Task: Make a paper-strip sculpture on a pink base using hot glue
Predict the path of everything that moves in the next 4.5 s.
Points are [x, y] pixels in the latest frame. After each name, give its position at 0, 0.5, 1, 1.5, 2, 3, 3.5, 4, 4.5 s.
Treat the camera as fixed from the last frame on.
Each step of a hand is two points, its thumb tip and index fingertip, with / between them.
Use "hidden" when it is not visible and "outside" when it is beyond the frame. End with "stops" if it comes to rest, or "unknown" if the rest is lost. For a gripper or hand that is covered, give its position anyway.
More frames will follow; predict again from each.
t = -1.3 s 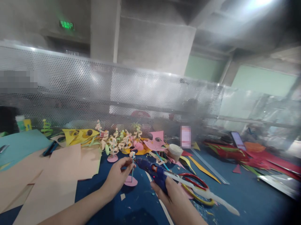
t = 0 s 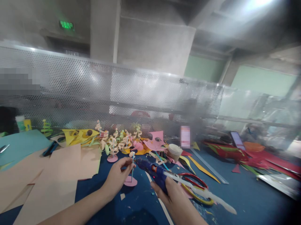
blue hot glue gun: [156, 173] [217, 170] [218, 192] [229, 202] stops
long pale peach paper strip: [159, 198] [159, 198] [159, 198] [158, 196] [159, 198] [164, 198] stops
right hand: [153, 181]/[152, 176] [216, 174]/[208, 187] [206, 185]/[221, 198] [149, 171]/[145, 169] [147, 173]/[144, 169] [136, 160]/[136, 155] [136, 160]/[134, 157] [135, 160]/[133, 157] [133, 160]/[133, 159]

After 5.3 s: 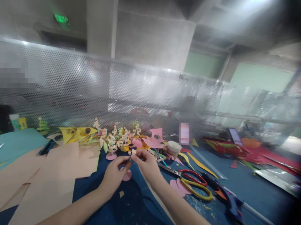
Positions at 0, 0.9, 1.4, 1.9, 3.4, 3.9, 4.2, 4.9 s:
long pale peach paper strip: [156, 196] [152, 186] [147, 185] [148, 193] [134, 155] [134, 151] [141, 162] [140, 162]
left hand: [131, 162]/[133, 159] [130, 166]/[131, 166] [130, 166]/[132, 165] [130, 165]/[132, 165] [134, 168]/[138, 168] [134, 167]/[136, 165] [133, 165]/[134, 164] [133, 167]/[134, 156]
right hand: [132, 155]/[134, 157] [154, 187]/[153, 190] [150, 195]/[150, 195] [153, 187]/[139, 185] [141, 158]/[145, 165] [145, 160]/[142, 160] [147, 165]/[142, 167] [146, 169]/[141, 164]

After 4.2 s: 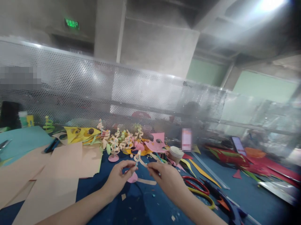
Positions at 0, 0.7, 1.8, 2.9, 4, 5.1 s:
blue hot glue gun: [228, 205] [228, 205] [228, 205] [228, 205] [228, 205] [224, 200]
blue stick on round pink base: [135, 167] [137, 168] [141, 176] [142, 177] [141, 172] [139, 171]
long pale peach paper strip: [144, 166] [144, 165] [135, 157] [148, 166] [145, 161] [149, 168]
left hand: [137, 167]/[137, 167] [137, 169]/[138, 159] [141, 177]/[140, 175] [146, 177]/[148, 167] [142, 174]/[142, 164] [141, 170]/[141, 163]
right hand: [151, 169]/[146, 171] [149, 173]/[144, 167] [139, 160]/[139, 163] [148, 177]/[141, 173] [143, 166]/[142, 169] [223, 205]/[244, 223]

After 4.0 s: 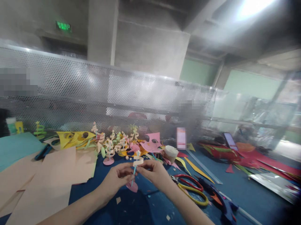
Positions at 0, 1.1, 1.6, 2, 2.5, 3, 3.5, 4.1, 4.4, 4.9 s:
blue hot glue gun: [223, 202] [217, 195] [209, 166] [192, 170] [168, 176] [167, 178] [165, 181] [164, 180] [164, 181] [188, 175]
long pale peach paper strip: [139, 162] [142, 169] [140, 165] [141, 160] [142, 163] [142, 164] [142, 159] [142, 159] [142, 159] [143, 165]
left hand: [136, 176]/[136, 166] [134, 172]/[134, 165] [134, 169]/[134, 161] [136, 170]/[136, 162] [138, 172]/[138, 166] stops
right hand: [137, 168]/[135, 171] [216, 200]/[235, 217] [202, 178]/[200, 173] unknown

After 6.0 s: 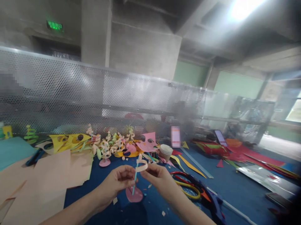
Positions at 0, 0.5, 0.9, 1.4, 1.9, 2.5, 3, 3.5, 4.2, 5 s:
blue stick on round pink base: [135, 182] [135, 181] [135, 180] [131, 173] [133, 174] [134, 177] [134, 176] [134, 178] [133, 186] [125, 179]
long pale peach paper strip: [142, 167] [140, 168] [139, 172] [136, 172] [135, 172] [138, 170] [141, 164] [139, 167] [138, 174] [135, 169]
left hand: [137, 183]/[136, 174] [137, 183]/[135, 177] [137, 184]/[136, 183] [133, 175]/[133, 176] [135, 177]/[136, 178] [136, 178]/[138, 175] [136, 177]/[137, 178] [137, 178]/[137, 179] [136, 177]/[135, 171] [129, 170]/[126, 167]
right hand: [140, 171]/[138, 174] [139, 173]/[135, 175] [137, 173]/[136, 175] [151, 184]/[148, 180] [141, 182]/[140, 170] [136, 169]/[134, 170] [137, 164]/[136, 167] [135, 168]/[138, 169] [132, 176]/[134, 176] [168, 175]/[170, 176]

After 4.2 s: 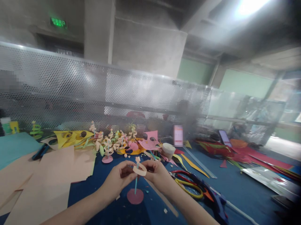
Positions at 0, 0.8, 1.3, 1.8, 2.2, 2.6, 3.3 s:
blue hot glue gun: [216, 199] [216, 199] [218, 194] [191, 164] [143, 162] [141, 171] [141, 171]
blue stick on round pink base: [136, 183] [128, 176] [126, 172] [124, 171] [120, 169] [122, 172] [122, 172]
long pale peach paper strip: [141, 172] [138, 167] [134, 163] [133, 161] [127, 159] [125, 159] [124, 158]
left hand: [139, 174]/[138, 169] [132, 167]/[129, 164] [128, 164]/[127, 161] [127, 163]/[126, 162] [123, 160]/[121, 161] [125, 162]/[123, 163] [126, 162]/[125, 164]
right hand: [135, 173]/[137, 173] [171, 174]/[173, 175] [215, 196]/[226, 210] [185, 174]/[184, 170] [140, 168]/[141, 170] [137, 179]/[138, 172] [137, 181]/[136, 178]

